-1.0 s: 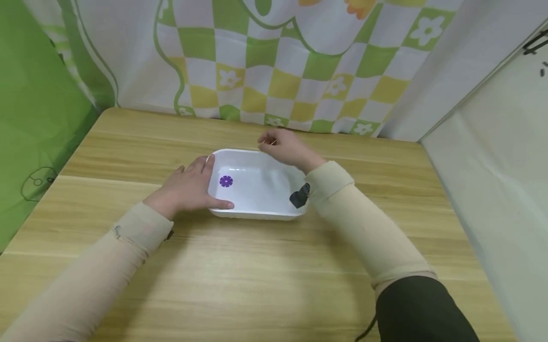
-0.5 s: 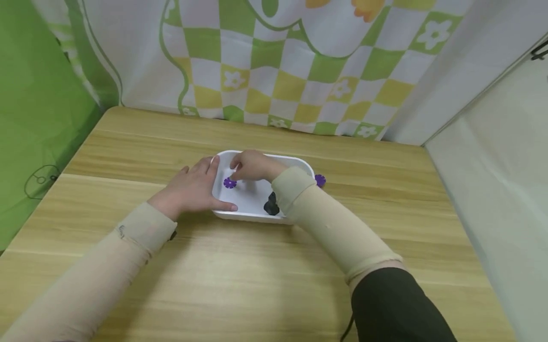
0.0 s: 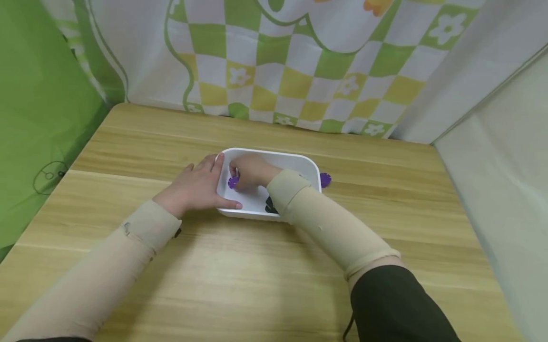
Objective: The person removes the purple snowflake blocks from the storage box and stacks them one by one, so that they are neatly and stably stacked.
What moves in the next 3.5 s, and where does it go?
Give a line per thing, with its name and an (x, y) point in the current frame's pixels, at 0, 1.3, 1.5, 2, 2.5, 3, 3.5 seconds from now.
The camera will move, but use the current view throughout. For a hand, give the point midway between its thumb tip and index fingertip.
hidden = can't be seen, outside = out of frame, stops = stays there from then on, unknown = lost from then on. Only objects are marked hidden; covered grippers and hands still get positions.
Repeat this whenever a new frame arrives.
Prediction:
purple snowflake block: (233, 181) (264, 164) (284, 157) (325, 159) (326, 175) stops
right hand: (241, 183) (274, 161) (293, 153) (333, 158) (334, 173) (333, 174) (324, 179)

